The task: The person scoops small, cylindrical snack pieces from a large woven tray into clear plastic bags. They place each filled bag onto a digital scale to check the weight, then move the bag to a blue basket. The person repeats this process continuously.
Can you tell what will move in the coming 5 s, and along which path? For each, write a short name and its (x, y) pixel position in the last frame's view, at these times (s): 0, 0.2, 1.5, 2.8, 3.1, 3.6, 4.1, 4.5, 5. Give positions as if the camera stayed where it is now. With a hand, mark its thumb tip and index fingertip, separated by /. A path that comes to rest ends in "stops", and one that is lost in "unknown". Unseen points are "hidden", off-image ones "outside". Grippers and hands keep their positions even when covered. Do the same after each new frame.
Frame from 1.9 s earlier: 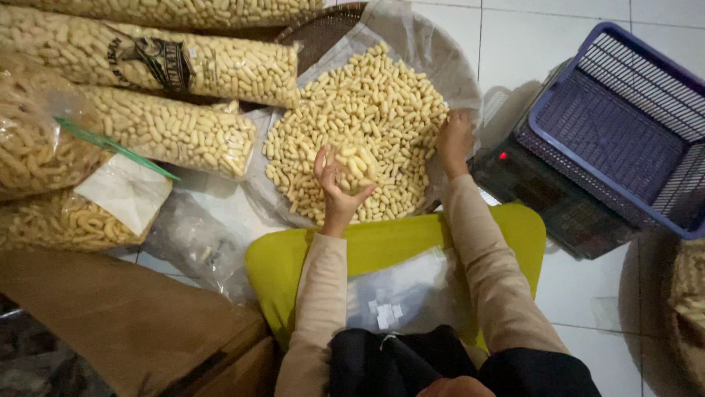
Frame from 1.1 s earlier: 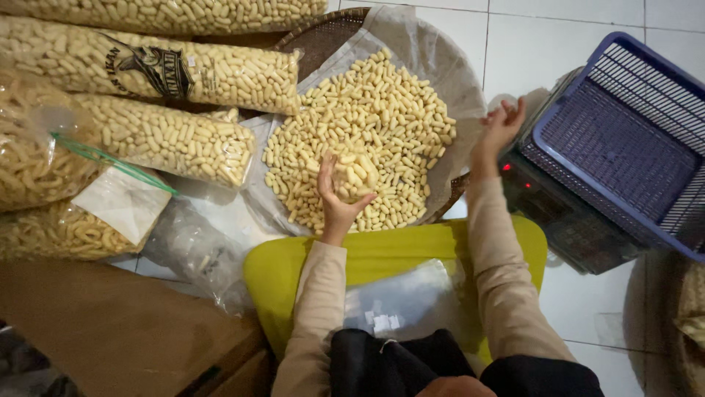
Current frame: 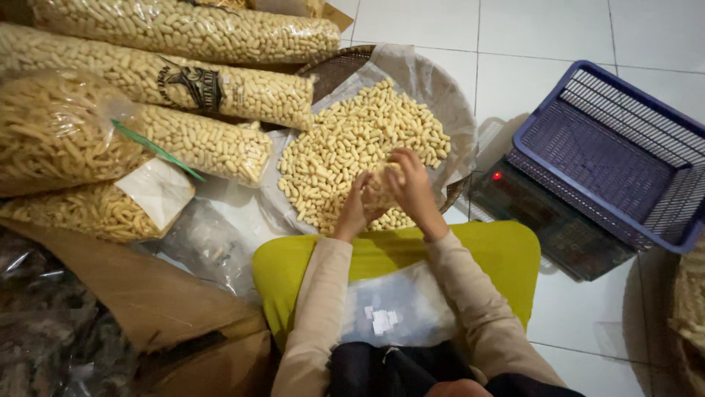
clear plastic bag of snacks: (381, 185) (388, 186) (362, 191) (392, 201) (514, 149) (584, 151) (567, 146) stops
left hand: (388, 206)/(368, 171) (389, 209)/(371, 174) (375, 203)/(342, 182) (397, 218)/(368, 195) (385, 207)/(351, 184) (380, 206)/(353, 182) (368, 201)/(346, 181) (347, 200)/(334, 187) (350, 204)/(350, 194)
right hand: (387, 166)/(389, 157) (402, 175)/(405, 171) (395, 206)/(394, 198) (418, 187)/(416, 195) (548, 181)/(533, 182) (621, 180)/(605, 185) (587, 180)/(588, 186) (374, 220)/(375, 203) (575, 156)/(583, 152)

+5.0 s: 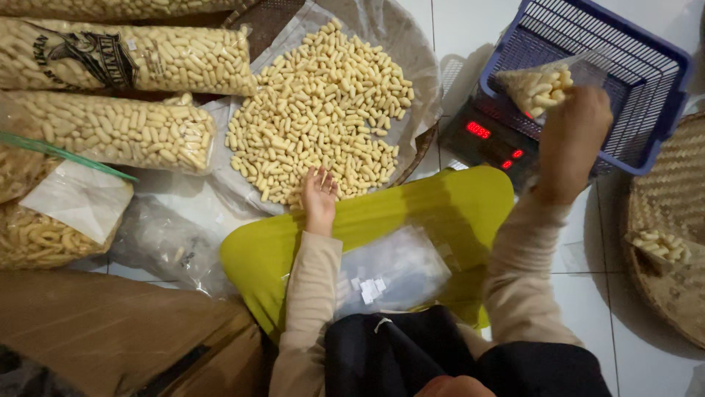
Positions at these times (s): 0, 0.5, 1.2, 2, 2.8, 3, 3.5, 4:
clear plastic bag of snacks: (542, 88) (532, 84) (538, 91) (538, 91) (563, 85) (649, 127) (672, 214) (677, 212)
left hand: (315, 177)/(313, 166) (317, 176)/(313, 165) (315, 179)/(313, 169) (315, 179)/(313, 168) (306, 174)/(308, 167) (270, 197)/(272, 185) (302, 290)/(292, 269) (306, 303)/(301, 294)
right hand: (552, 100)/(560, 94) (515, 87)/(527, 83) (368, 159)/(370, 132) (395, 147)/(396, 144) (612, 100)/(591, 107) outside outside (402, 200)/(395, 190)

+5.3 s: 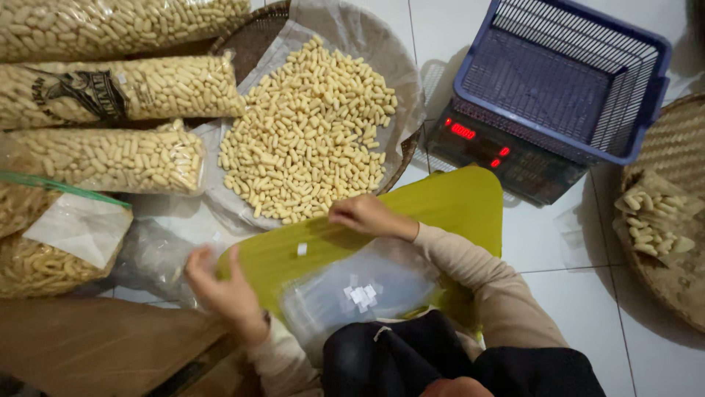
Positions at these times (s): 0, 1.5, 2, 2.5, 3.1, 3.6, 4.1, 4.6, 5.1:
clear plastic bag of snacks: (289, 245) (350, 188) (356, 171) (331, 166) (292, 171) (300, 161) (284, 164) (295, 177) (306, 172)
left hand: (235, 248)/(203, 250) (328, 205)/(331, 183) (338, 209)/(341, 193) (334, 205)/(333, 190) (339, 208)/(345, 203) (382, 208)/(388, 202) (280, 187)/(286, 175) (284, 175)/(286, 169) (322, 155)/(320, 155)
right hand: (335, 220)/(335, 217) (343, 185)/(351, 174) (339, 208)/(348, 203) (346, 212)/(354, 212) (325, 225)/(313, 203) (331, 201)/(312, 182) (365, 163)/(360, 156) (322, 208)/(307, 173) (332, 159)/(335, 149)

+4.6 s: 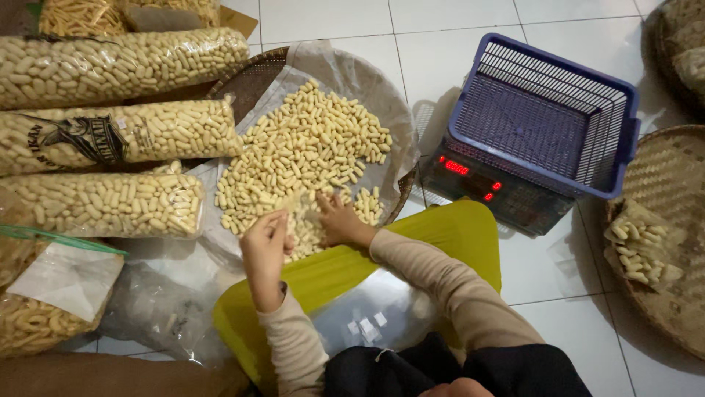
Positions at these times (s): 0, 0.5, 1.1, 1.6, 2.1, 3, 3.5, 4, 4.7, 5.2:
clear plastic bag of snacks: (295, 218) (303, 210) (311, 195) (300, 196) (292, 212) (307, 199) (311, 206) (325, 209) (309, 204) (322, 205)
left hand: (284, 217)/(286, 211) (320, 193)/(317, 193) (307, 195)/(309, 187) (299, 204)/(299, 192) (318, 212)/(305, 186) (288, 211)/(287, 194) (318, 214)/(309, 189) (310, 211)/(312, 199) (312, 217)/(302, 217) (343, 223)/(339, 213)
right hand: (320, 244)/(304, 210) (327, 195)/(330, 185) (334, 182)/(332, 166) (321, 246)/(320, 223) (328, 186)/(330, 172) (332, 240)/(328, 223) (334, 191)/(330, 169) (343, 172)/(342, 152) (336, 200)/(332, 187) (326, 192)/(327, 179)

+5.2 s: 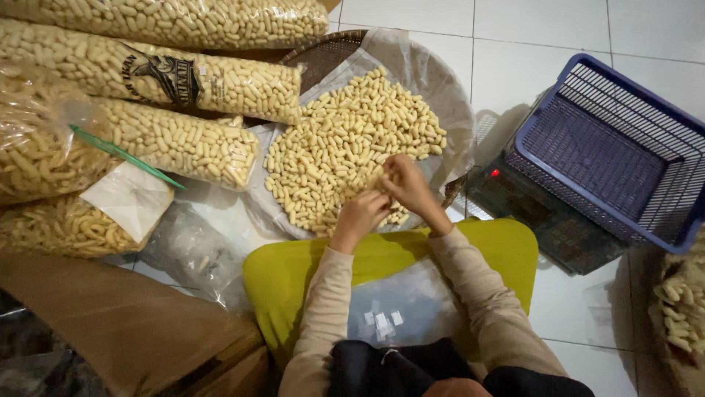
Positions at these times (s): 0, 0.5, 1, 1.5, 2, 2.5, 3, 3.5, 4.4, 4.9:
clear plastic bag of snacks: (372, 187) (379, 168) (345, 165) (357, 176) (350, 166) (340, 167) (352, 173) (353, 172) (361, 174) (334, 165)
left hand: (389, 209)/(387, 199) (362, 186)/(361, 179) (327, 178)/(326, 173) (355, 188)/(350, 180) (335, 182)/(333, 178) (330, 183)/(329, 181) (351, 189)/(346, 183) (343, 189)/(339, 183) (359, 199)/(357, 187) (324, 184)/(319, 181)
right hand: (380, 175)/(385, 163) (390, 147)/(408, 121) (377, 166)/(376, 158) (358, 174)/(354, 149) (371, 189)/(382, 151) (374, 180)/(377, 168) (354, 173)/(348, 152) (371, 230)/(361, 196) (365, 178)/(363, 152) (390, 208)/(388, 197)

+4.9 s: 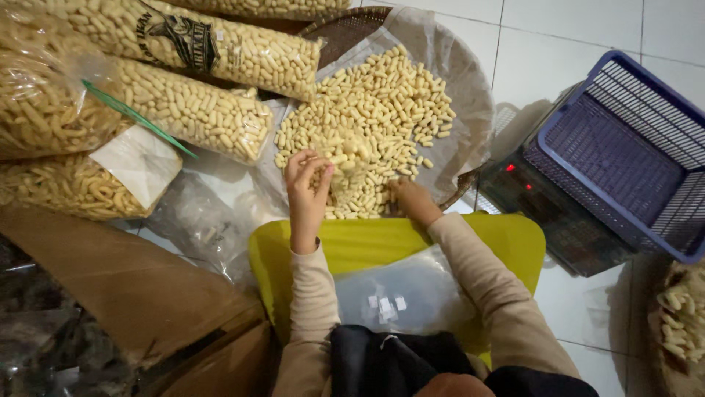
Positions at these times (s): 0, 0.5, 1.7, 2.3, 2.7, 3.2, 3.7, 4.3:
clear plastic bag of snacks: (344, 152) (364, 164) (385, 180) (386, 195) (387, 184) (392, 186) (549, 138) (599, 162)
left hand: (333, 171)/(328, 168) (362, 195)/(358, 187) (378, 201)/(376, 194) (392, 212)/(394, 203) (384, 196)/(382, 189) (391, 206)/(391, 196) (340, 173)/(335, 161) (328, 173)/(322, 164)
right hand: (395, 201)/(393, 190) (386, 160)/(384, 144) (433, 161)/(433, 152) (388, 224)/(385, 196) (397, 197)/(408, 188) (413, 182)/(415, 184) (616, 188)/(617, 165) (623, 187)/(636, 186)

